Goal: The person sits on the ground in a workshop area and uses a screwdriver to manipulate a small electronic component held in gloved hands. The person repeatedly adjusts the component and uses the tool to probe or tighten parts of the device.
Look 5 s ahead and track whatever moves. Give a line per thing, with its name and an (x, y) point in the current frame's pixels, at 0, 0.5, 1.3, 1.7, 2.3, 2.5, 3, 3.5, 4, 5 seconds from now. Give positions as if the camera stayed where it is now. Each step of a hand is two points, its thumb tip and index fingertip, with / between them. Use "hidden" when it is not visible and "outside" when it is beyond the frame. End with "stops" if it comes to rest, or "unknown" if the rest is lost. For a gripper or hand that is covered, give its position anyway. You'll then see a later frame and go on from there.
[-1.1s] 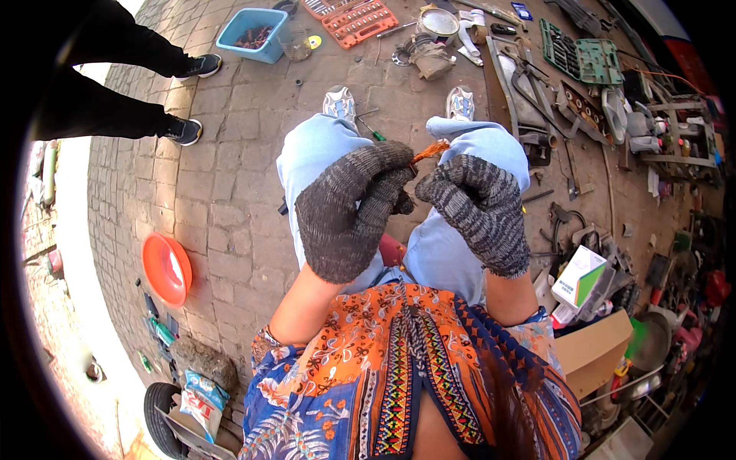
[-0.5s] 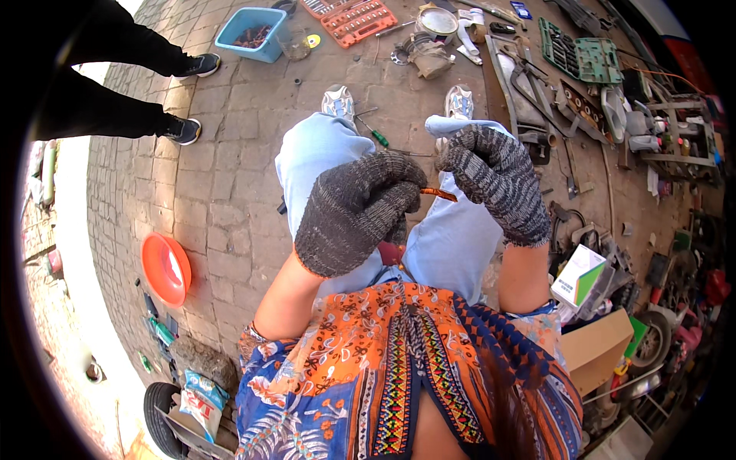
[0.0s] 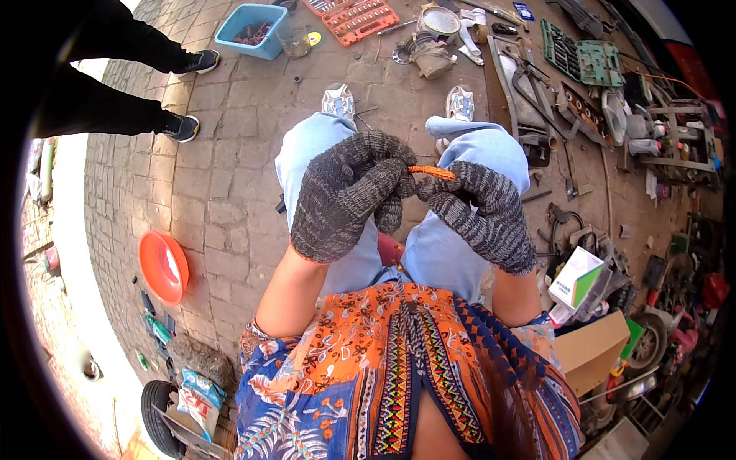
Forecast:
small copper wire coil: (428, 171) (424, 174) (412, 161) (418, 186) (407, 156) (429, 227) (415, 188) (394, 153) (383, 142) (401, 229)
left hand: (396, 165)/(406, 158) (390, 165)/(403, 161) (386, 167)/(395, 157) (392, 187)/(397, 175) (381, 168)/(384, 153) (405, 219)/(415, 207) (391, 186)/(398, 178) (372, 160)/(376, 147) (352, 150)/(361, 141) (367, 209)/(383, 204)
right hand: (435, 199)/(435, 181) (438, 190)/(437, 175) (435, 195)/(436, 175) (450, 162)/(452, 154) (417, 215)/(416, 203) (444, 161)/(444, 157) (442, 170)/(439, 153) (424, 197)/(421, 183) (406, 210)/(404, 196) (427, 185)/(427, 177)

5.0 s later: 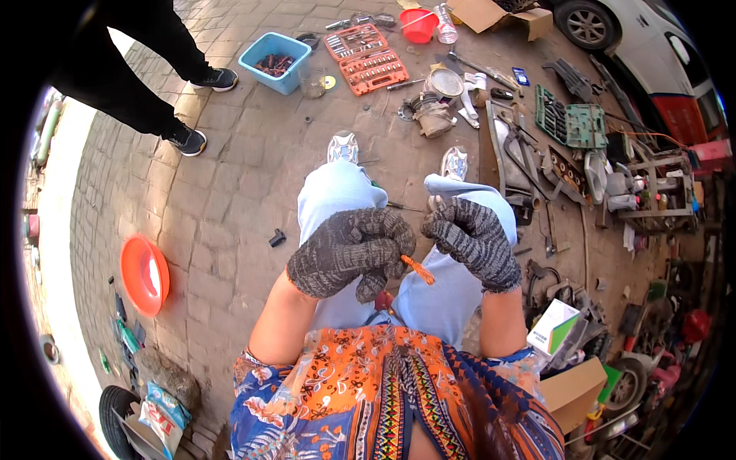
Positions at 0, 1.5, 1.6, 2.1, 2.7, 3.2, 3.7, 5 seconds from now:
small copper wire coil: (416, 268) (405, 212) (413, 226) (411, 236) (425, 249) (412, 224) (406, 217) (410, 227)
left hand: (390, 249)/(401, 247) (382, 223)/(387, 211) (386, 227)/(394, 219) (380, 229)/(392, 220) (399, 241)/(406, 236) (384, 226)/(389, 218) (383, 221)/(390, 215) (390, 231)/(395, 222)
right hand: (433, 235)/(432, 228) (431, 266)/(429, 250) (424, 272)/(423, 257) (430, 260)/(431, 245) (457, 220)/(456, 216) (444, 241)/(440, 224) (430, 259)/(432, 243) (438, 252)/(436, 241)

